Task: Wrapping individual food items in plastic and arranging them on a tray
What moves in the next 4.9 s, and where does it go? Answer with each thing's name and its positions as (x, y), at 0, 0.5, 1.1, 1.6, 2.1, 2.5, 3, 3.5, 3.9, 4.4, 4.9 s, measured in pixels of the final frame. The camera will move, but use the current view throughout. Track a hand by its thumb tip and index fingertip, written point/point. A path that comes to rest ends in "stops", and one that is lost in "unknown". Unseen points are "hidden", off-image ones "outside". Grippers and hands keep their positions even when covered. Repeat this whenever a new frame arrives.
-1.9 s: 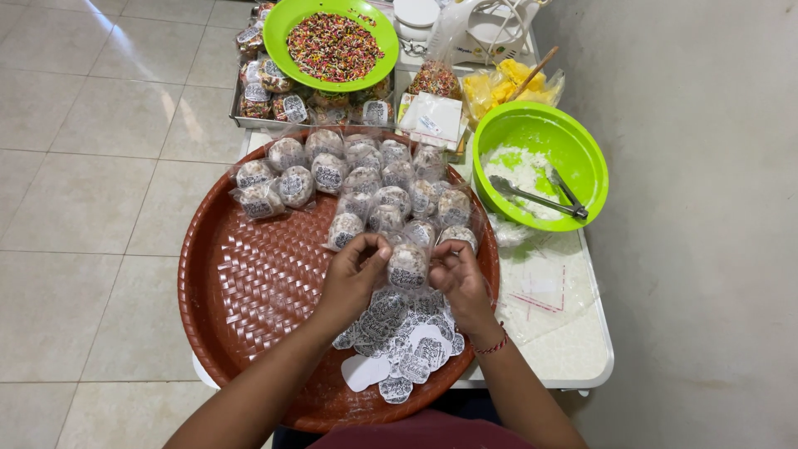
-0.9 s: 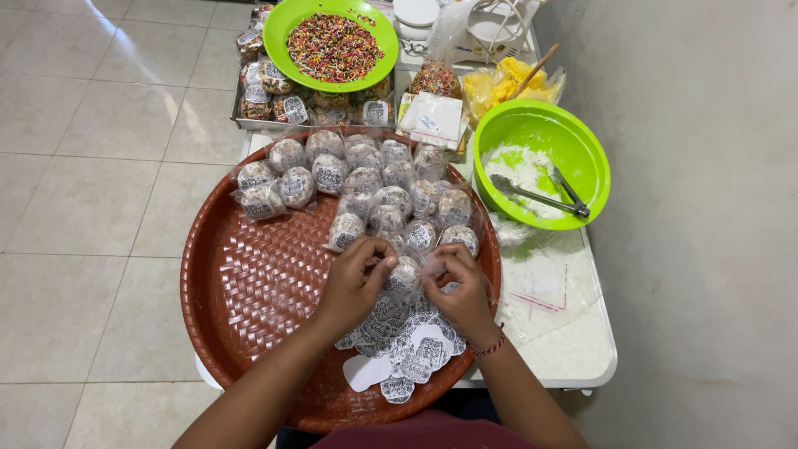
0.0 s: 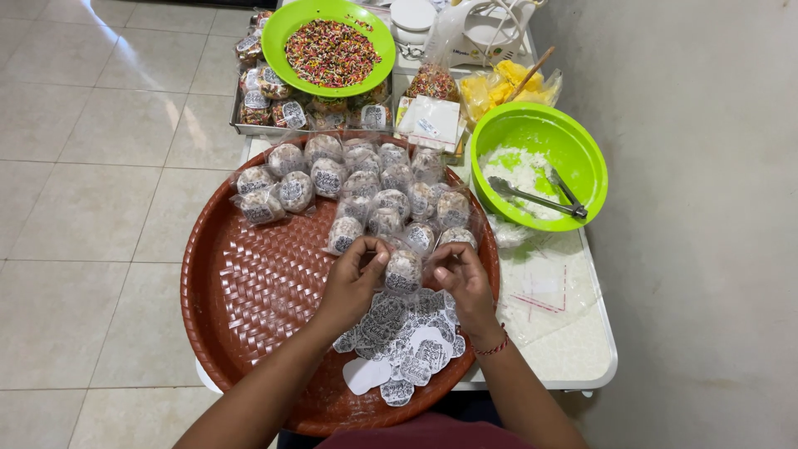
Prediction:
plastic-wrapped powdered pastry with label: (401, 272) (400, 271) (426, 252) (395, 253) (413, 278) (413, 284) (417, 284) (414, 287) stops
left hand: (381, 257)/(384, 261) (380, 257)/(382, 259) (415, 281)/(411, 261) (415, 283)/(390, 245) (407, 300)/(387, 233) (410, 302)/(395, 253) (399, 268)/(397, 252) (399, 268)/(397, 265) (387, 267)/(389, 267) (403, 268)/(397, 260) (394, 267)/(397, 272)
right hand: (436, 270)/(437, 257) (428, 269)/(429, 274) (453, 255)/(451, 262) (430, 289)/(435, 274) (405, 301)/(412, 249) (411, 295)/(409, 271) (413, 282)/(413, 271) (409, 287)/(409, 272) (411, 287)/(409, 272) (411, 284)/(411, 269) (407, 284)/(407, 265)

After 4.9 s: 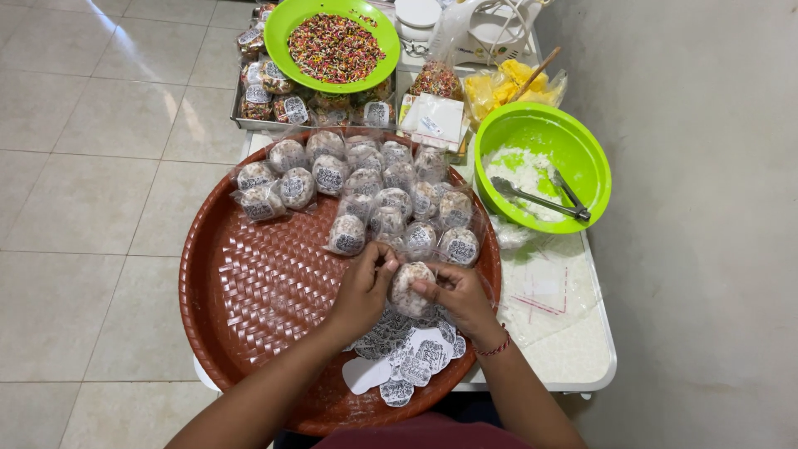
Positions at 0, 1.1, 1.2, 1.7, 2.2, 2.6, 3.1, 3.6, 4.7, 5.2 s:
plastic-wrapped powdered pastry with label: (411, 288) (404, 305) (405, 307) (409, 309) (410, 312) (411, 313) (407, 302) (392, 281) (389, 277) (411, 288)
thin clear plastic seal strip: hidden hidden hidden hidden hidden hidden (429, 269) (467, 264) hidden hidden
left hand: (397, 267)/(400, 272) (400, 276)/(405, 271) (400, 278)/(408, 271) (407, 289)/(415, 282) (406, 293)/(415, 287) (411, 290)/(416, 285) (401, 277)/(405, 271) (375, 256)/(381, 251) (371, 250)/(376, 246) (393, 266)/(399, 262)
right hand: (410, 285)/(410, 264) (420, 279)/(417, 269) (419, 278)/(415, 269) (421, 280)/(419, 277) (428, 283)/(425, 282) (427, 281)/(427, 281) (447, 268)/(446, 269) (510, 266)/(511, 266) (539, 285)/(528, 252) (406, 301)/(412, 255)

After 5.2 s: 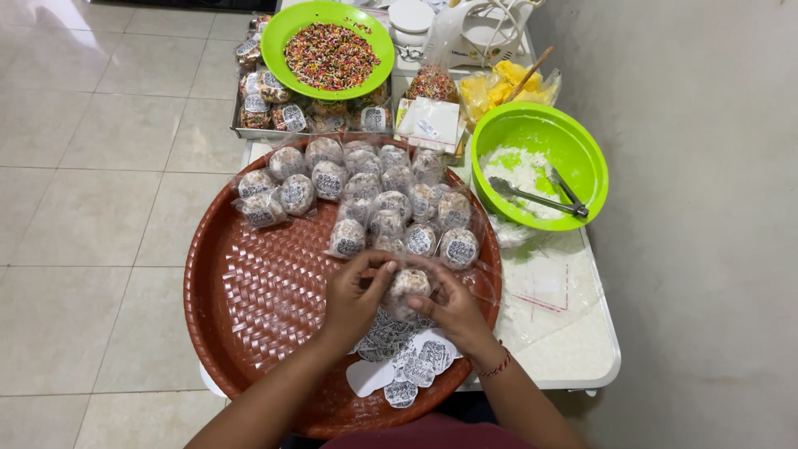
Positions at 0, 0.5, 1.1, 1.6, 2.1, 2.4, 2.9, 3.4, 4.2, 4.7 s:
left hand: (391, 268)/(396, 264) (412, 288)/(405, 254) (402, 271)/(404, 261) (407, 273)/(409, 265) (397, 266)/(405, 262) (400, 270)/(407, 263) (401, 271)/(409, 261) (403, 268)/(406, 260) (395, 279)/(394, 280) (384, 271)/(381, 272)
right hand: (404, 303)/(410, 257) (418, 294)/(414, 269) (425, 279)/(435, 267) (434, 278)/(435, 273) (442, 276)/(441, 277) (442, 279)/(450, 280) (439, 280)/(451, 283) (442, 277)/(457, 282) (436, 290)/(423, 276) (446, 296)/(429, 276)

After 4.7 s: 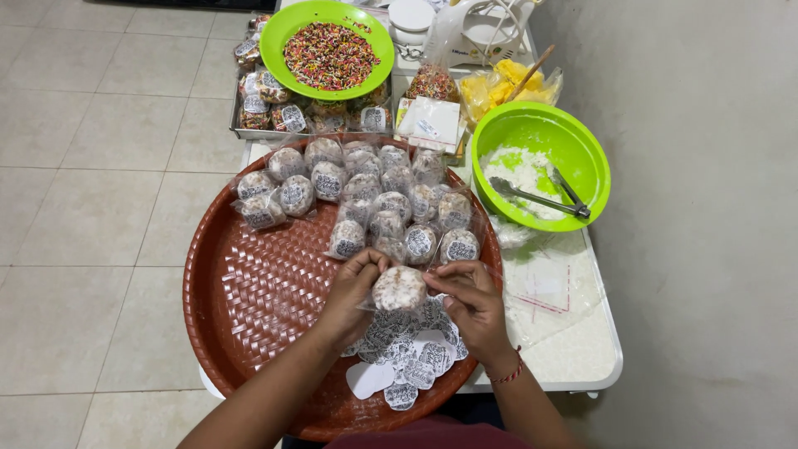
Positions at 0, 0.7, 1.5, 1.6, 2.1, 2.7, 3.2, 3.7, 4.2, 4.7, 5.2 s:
plastic-wrapped powdered pastry with label: (399, 289) (406, 308) (421, 288) (421, 289) (417, 276) (241, 216) (227, 226) stops
plastic-wrapped powdered pastry with label: (347, 239) (347, 239) (347, 239) (347, 239) (347, 239) (347, 239) (347, 239) (347, 239) (347, 239) (346, 234) (367, 256)
left hand: (384, 271)/(381, 273) (393, 272)/(398, 281) (413, 283)/(410, 261) (408, 282)/(406, 271) (411, 294)/(404, 259) (254, 243)/(234, 208) (227, 225)/(208, 211) (277, 212)/(257, 190) (327, 218)/(325, 219) (357, 251)/(333, 216) (367, 280)/(356, 236)
right hand: (446, 296)/(429, 276) (401, 331)/(414, 281) (414, 299)/(427, 273) (415, 300)/(426, 275) (426, 287)/(435, 275) (409, 296)/(407, 285) (405, 300)/(404, 289) (406, 301)/(404, 290) (408, 301)/(407, 294) (408, 296)/(407, 291) (412, 294)/(408, 287)

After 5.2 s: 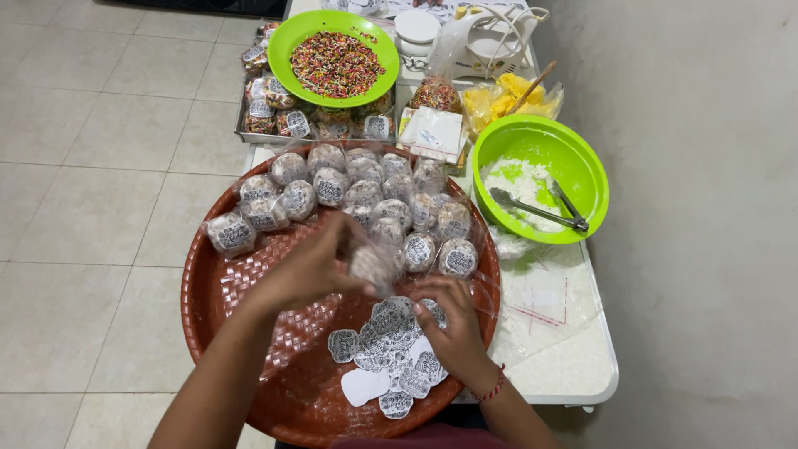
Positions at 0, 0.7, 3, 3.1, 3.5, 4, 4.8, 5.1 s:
plastic-wrapped powdered pastry with label: (372, 267) (410, 288) (415, 282) (414, 280) (426, 279) (434, 279) (406, 266) (413, 276)
left hand: (371, 292)/(361, 247) (411, 318)/(393, 263) unknown
right hand: (415, 306)/(411, 299) (422, 310)/(426, 278) (415, 296)/(423, 268) (415, 297)/(423, 269) (419, 292)/(429, 264) (423, 291)/(436, 269) (427, 293)/(426, 267) (431, 292)/(441, 266)

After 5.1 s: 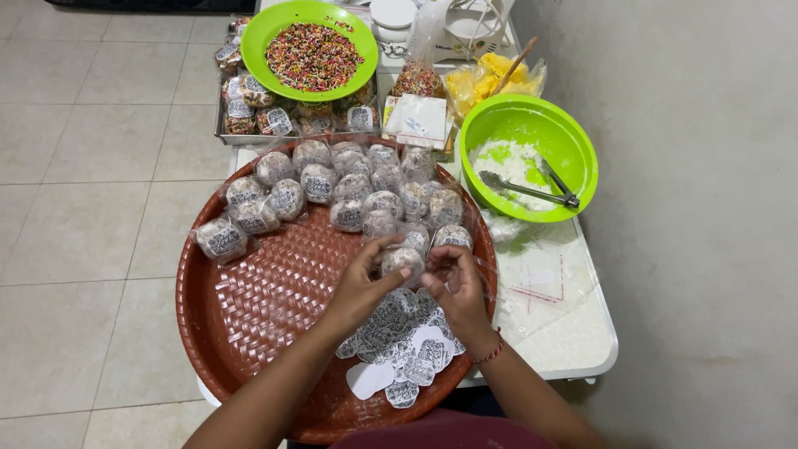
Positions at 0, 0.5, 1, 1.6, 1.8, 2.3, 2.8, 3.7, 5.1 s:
plastic-wrapped powdered pastry with label: (401, 266) (407, 276) (413, 279) (413, 278) (417, 279) (411, 275) (400, 277) (397, 273) (418, 247)
left hand: (408, 273)/(401, 238) (413, 289)/(396, 227) (404, 274)/(398, 260) (393, 258)/(394, 259) (395, 262)/(397, 246) (391, 265)/(401, 258) (387, 265)/(394, 259) (382, 261)/(392, 259) (421, 286)/(404, 237)
right hand: (422, 280)/(429, 253) (403, 300)/(410, 258) (406, 297)/(411, 258) (411, 291)/(412, 261) (413, 294)/(414, 262) (412, 288)/(423, 257) (422, 280)/(426, 269) (431, 276)/(441, 284) (445, 278)/(449, 234)

